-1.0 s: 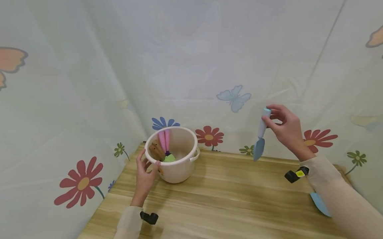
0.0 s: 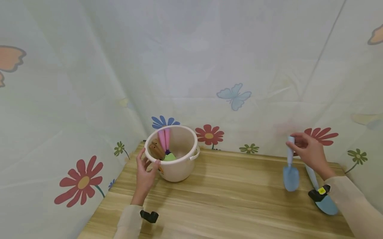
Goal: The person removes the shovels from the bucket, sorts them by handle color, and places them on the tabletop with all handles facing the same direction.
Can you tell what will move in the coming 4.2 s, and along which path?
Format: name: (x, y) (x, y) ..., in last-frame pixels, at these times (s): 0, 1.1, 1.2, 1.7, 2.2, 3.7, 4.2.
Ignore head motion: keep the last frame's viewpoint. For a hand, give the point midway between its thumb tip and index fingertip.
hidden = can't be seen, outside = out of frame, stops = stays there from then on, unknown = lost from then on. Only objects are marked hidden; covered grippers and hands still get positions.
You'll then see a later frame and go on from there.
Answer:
light blue plastic shovel: (290, 165) (302, 178) (301, 178) (303, 186) stops
right hand: (283, 139) (289, 153) (290, 154) (289, 160) (288, 162) (287, 163) (287, 158)

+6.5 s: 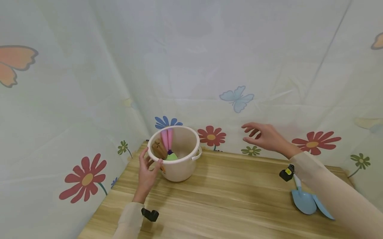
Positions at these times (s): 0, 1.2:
right hand: (237, 134) (180, 131)

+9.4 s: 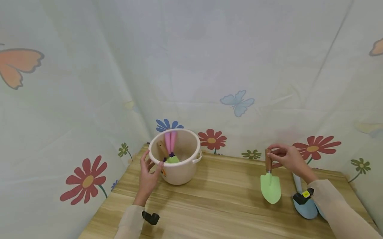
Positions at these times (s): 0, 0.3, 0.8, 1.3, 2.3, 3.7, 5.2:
green shovel with wooden handle: (269, 175) (270, 181) (271, 184) (272, 182) (271, 183) (269, 189) (269, 189)
right hand: (261, 151) (262, 157) (262, 161) (263, 162) (261, 164) (255, 154) (210, 134)

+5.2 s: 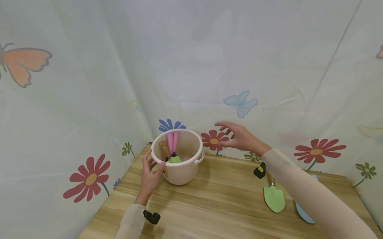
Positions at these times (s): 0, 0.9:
right hand: (212, 134) (181, 122)

